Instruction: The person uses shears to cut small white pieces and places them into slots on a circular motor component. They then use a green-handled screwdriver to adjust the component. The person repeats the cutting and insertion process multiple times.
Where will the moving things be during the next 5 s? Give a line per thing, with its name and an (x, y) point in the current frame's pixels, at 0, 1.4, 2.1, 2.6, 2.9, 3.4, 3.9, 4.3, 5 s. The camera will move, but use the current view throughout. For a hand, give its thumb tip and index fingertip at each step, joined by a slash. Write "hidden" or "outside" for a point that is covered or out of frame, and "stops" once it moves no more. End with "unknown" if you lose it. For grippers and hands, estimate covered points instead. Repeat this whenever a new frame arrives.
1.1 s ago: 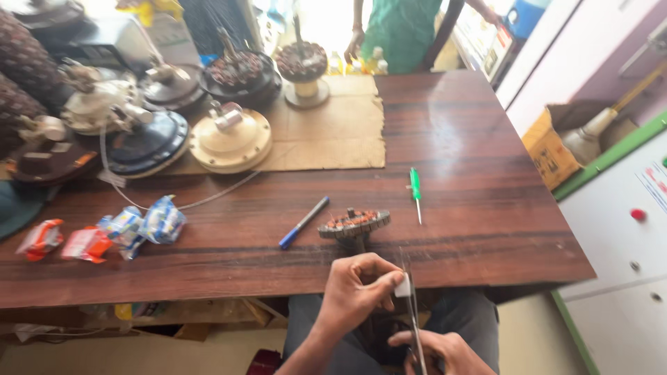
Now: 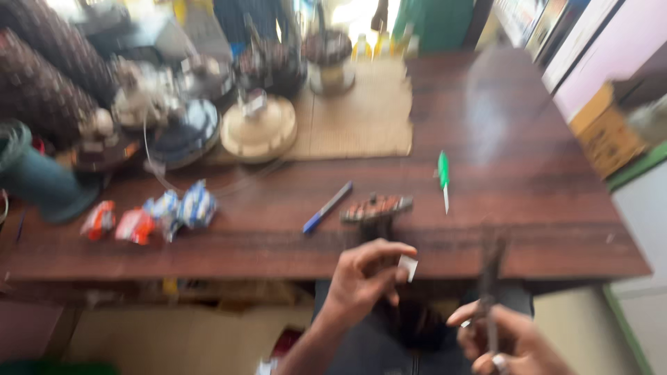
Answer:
metal shears: (488, 302) (459, 305) (464, 307) (476, 304) (442, 319) (439, 311) (447, 314) (446, 310) (439, 299)
small white paper piece: (407, 268) (448, 320) (406, 279) (413, 293) (404, 273) (419, 274) (426, 279) (422, 273) (413, 266)
left hand: (406, 273)/(411, 254) (447, 326)/(452, 320) (400, 276)/(410, 265) (401, 285)/(407, 279) (396, 266)/(399, 260) (415, 263)/(414, 261) (422, 267)/(424, 267) (419, 262)/(419, 264) (409, 254)/(411, 256)
right hand: (482, 368)/(465, 322) (461, 347)/(457, 305) (457, 358)/(454, 320) (461, 364)/(457, 319) outside/(419, 334) outside/(419, 334) outside/(427, 336) outside/(433, 338) (447, 373)/(445, 349)

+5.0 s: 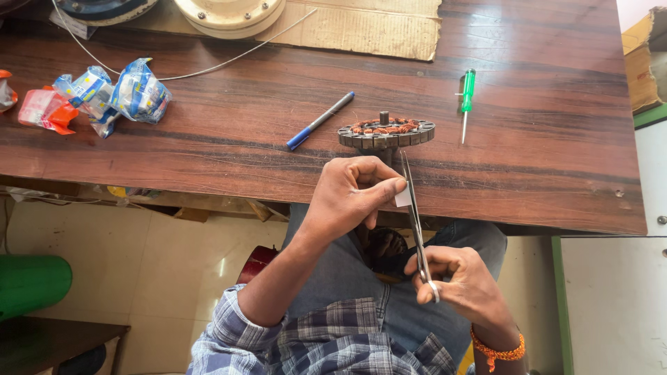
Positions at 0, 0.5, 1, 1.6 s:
metal shears: (417, 229) (537, 217) (463, 187) (485, 214)
small white paper piece: (402, 196) (425, 206) (429, 212) (434, 217)
left hand: (401, 183)/(402, 185) (417, 214)/(439, 178) (425, 228)/(460, 187) (433, 224)/(435, 216)
right hand: (413, 296)/(412, 273) (472, 257)/(464, 219) (431, 221)/(436, 203) (432, 224)/(444, 211)

